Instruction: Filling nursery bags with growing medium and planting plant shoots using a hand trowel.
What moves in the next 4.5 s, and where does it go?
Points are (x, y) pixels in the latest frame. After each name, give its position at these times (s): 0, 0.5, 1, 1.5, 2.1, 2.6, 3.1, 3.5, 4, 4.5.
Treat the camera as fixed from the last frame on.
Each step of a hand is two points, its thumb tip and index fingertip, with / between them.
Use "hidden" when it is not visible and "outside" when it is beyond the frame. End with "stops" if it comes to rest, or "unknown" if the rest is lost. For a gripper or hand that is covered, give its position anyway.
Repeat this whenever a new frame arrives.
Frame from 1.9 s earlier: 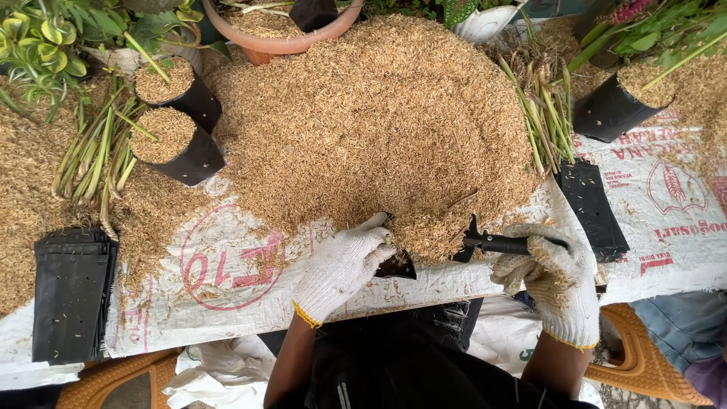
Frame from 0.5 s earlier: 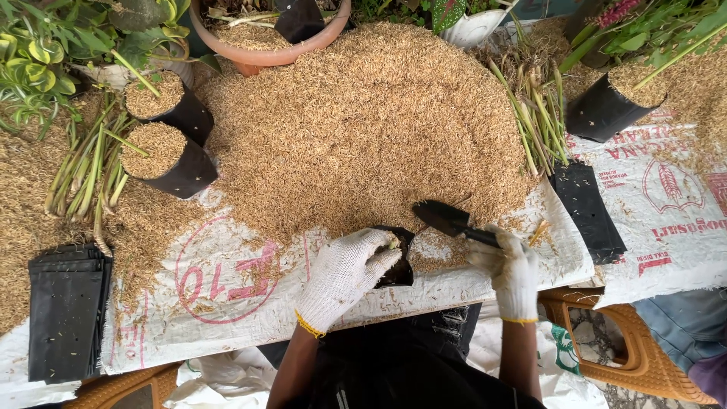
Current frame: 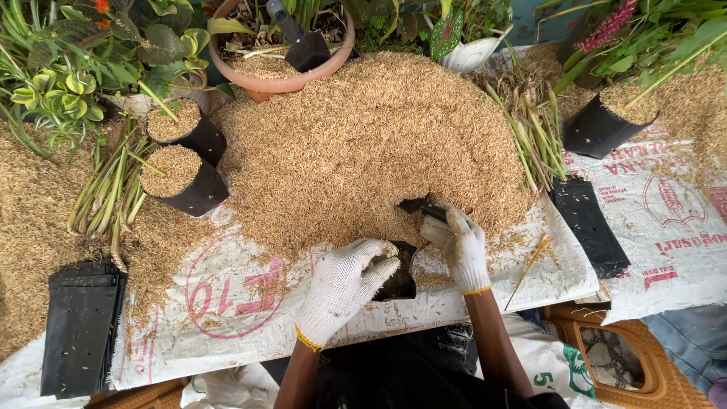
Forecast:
black hand trowel: (423, 206) (460, 246) (443, 265) (463, 253) (414, 203) (449, 228) (448, 265) (466, 229) (412, 197) (442, 222)
left hand: (400, 260)/(391, 250) (398, 258)/(390, 252) (394, 264)/(395, 254) (394, 266)/(392, 255) (397, 264)/(391, 251) (404, 271)/(392, 246) (398, 262)/(394, 250) (396, 269)/(390, 246) (418, 259)/(409, 253) (399, 259)/(392, 254)
right hand: (448, 206)/(441, 203) (503, 235)/(491, 232) (475, 271)/(459, 259) (519, 255)/(501, 245) (444, 208)/(438, 212) (492, 219)/(493, 227) (489, 274)/(473, 260) (521, 230)/(500, 225) (442, 196)/(429, 198) (492, 214)/(485, 219)

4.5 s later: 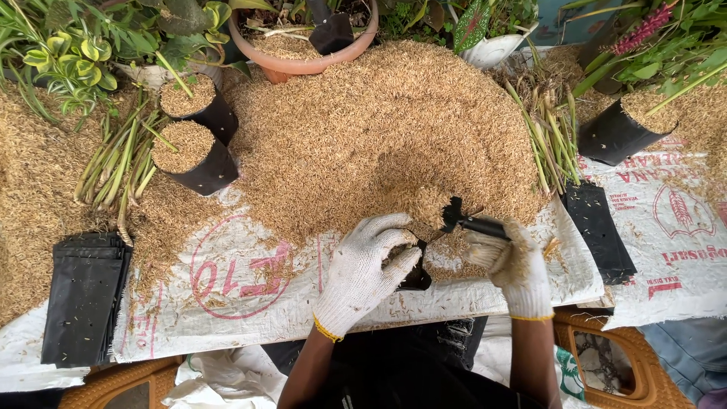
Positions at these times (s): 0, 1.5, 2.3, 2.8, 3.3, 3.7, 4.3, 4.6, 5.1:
black hand trowel: (457, 217) (429, 216) (398, 229) (377, 237) (409, 238) (426, 247) (439, 262) (444, 263) (434, 283)
open black nursery bag: (410, 266) (410, 266) (390, 265) (389, 263) (400, 264) stops
green plant shoot: hidden (398, 274) (398, 274) (398, 274) (398, 274) (398, 274) (417, 317) (419, 290) (422, 250)
left hand: (418, 250)/(410, 244) (418, 199)/(424, 188) (354, 244)/(377, 224) (361, 243)/(371, 221) (367, 250)/(385, 221) (362, 263)/(376, 225) (411, 321)/(423, 308) (418, 310)/(427, 295) (406, 263)/(427, 243)
right hand: (509, 212)/(501, 217) (457, 245)/(455, 173) (398, 212)/(384, 211) (381, 222)/(370, 223) (407, 225)/(389, 223) (437, 232)/(420, 233) (450, 247)/(430, 250) (462, 263)/(441, 255) (445, 278)/(427, 279)

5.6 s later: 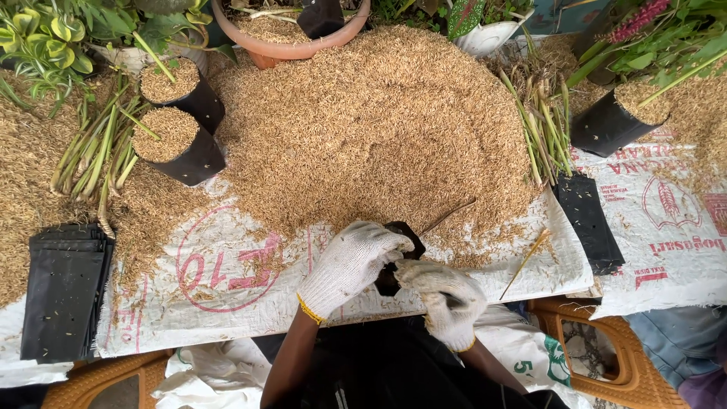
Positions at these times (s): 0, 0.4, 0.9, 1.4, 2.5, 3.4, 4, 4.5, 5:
black hand trowel: (411, 282) (396, 289) (433, 271) (399, 228) (415, 252) (389, 284) (398, 283) (423, 260) (405, 239)
left hand: (386, 255)/(410, 245) (384, 256)/(406, 249) (389, 257)/(389, 249) (384, 254)/(378, 247) (393, 248)/(382, 243) (398, 243)/(389, 236) (394, 251)/(387, 237) (391, 256)/(382, 247) (389, 259)/(384, 249)
right hand: (424, 281)/(411, 286) (413, 299)/(403, 299) (470, 294)/(440, 265) (385, 217)/(380, 219) (425, 242)/(407, 234) (391, 281)/(381, 283) (409, 277)/(393, 286) (429, 252)/(424, 247) (391, 225)/(386, 231)

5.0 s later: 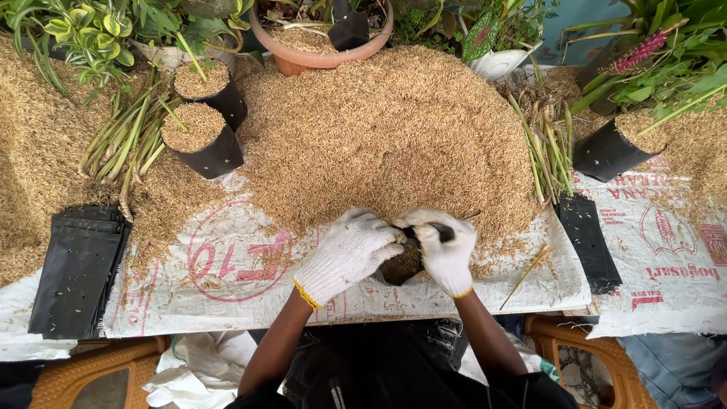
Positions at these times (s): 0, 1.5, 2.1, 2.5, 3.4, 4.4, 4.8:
black hand trowel: (418, 231) (505, 241) (483, 225) (475, 222) (457, 213) (450, 201) (470, 234)
left hand: (400, 252)/(396, 242) (404, 254)/(401, 234) (334, 225)/(342, 214) (322, 230)/(333, 225) (324, 229)/(333, 224) (339, 229)/(347, 217) (387, 228)/(385, 208)
right hand: (406, 216)/(401, 222) (544, 227)/(538, 231) (464, 239)/(475, 223) (453, 227)/(457, 215) (491, 223)/(473, 209) (493, 203)/(476, 203) (539, 225)/(514, 235)

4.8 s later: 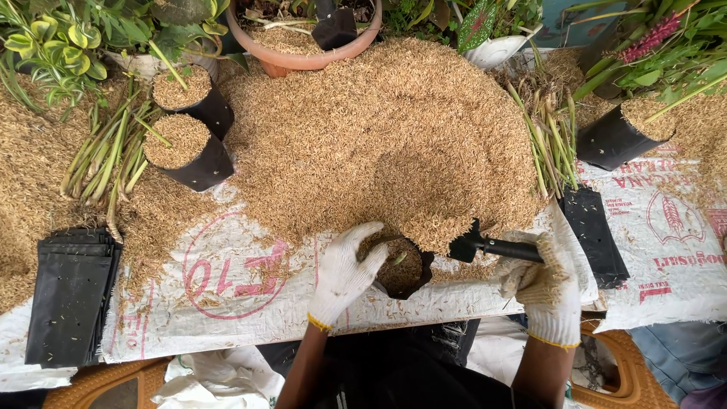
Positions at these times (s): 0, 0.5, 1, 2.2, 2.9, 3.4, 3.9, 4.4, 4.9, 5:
black hand trowel: (473, 243) (458, 249) (496, 241) (483, 234) (440, 260) (442, 258) (421, 258) (504, 241) (434, 193) (430, 189)
left hand: (385, 244)/(382, 222) (386, 228)/(383, 238) (395, 245)/(396, 225) (359, 252)/(362, 225) (362, 269)/(367, 240) (367, 270)/(367, 239) (367, 280)/(359, 240) (364, 278)/(354, 242) stops
right hand: (545, 233)/(519, 244) (517, 249)/(483, 252) (543, 237)/(538, 240) (543, 216)/(520, 216) (462, 270)/(451, 255) (470, 279)/(452, 267) (435, 276)/(430, 255) (559, 236)/(533, 243) (467, 184)/(461, 188) (465, 178)/(466, 198)

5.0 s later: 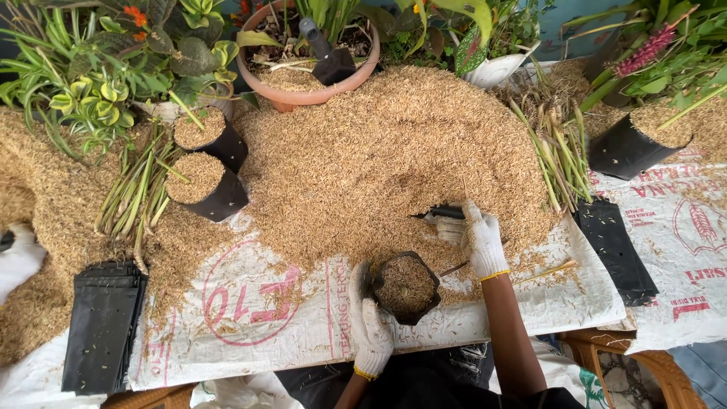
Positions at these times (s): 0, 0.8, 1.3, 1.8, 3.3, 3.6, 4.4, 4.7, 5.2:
black hand trowel: (435, 211) (480, 255) (451, 273) (460, 280) (476, 260) (412, 295) (433, 269) (464, 261) (468, 246)
open black nursery bag: (406, 287) (406, 287) (406, 287) (410, 291) (288, 301) (256, 319) (303, 299) (371, 276) (410, 272)
green plant shoot: (403, 292) hidden hidden hidden (271, 336) (228, 349) (278, 316) (366, 283) (429, 273)
left hand: (365, 304)/(360, 267) (366, 301)/(365, 269) (364, 301)/(364, 269) (392, 286)/(378, 255) (248, 285)/(266, 276) (214, 313)/(226, 304) (266, 292)/(278, 295) (336, 271)/(345, 277) (375, 271)/(377, 266)
right hand: (470, 199)/(472, 219) (524, 228)/(499, 241) (489, 280)/(470, 268) (489, 299)/(483, 282) (486, 264)/(485, 266) (430, 307)/(433, 317) (454, 278)/(450, 281) (478, 274)/(477, 262) (466, 262)/(475, 251)

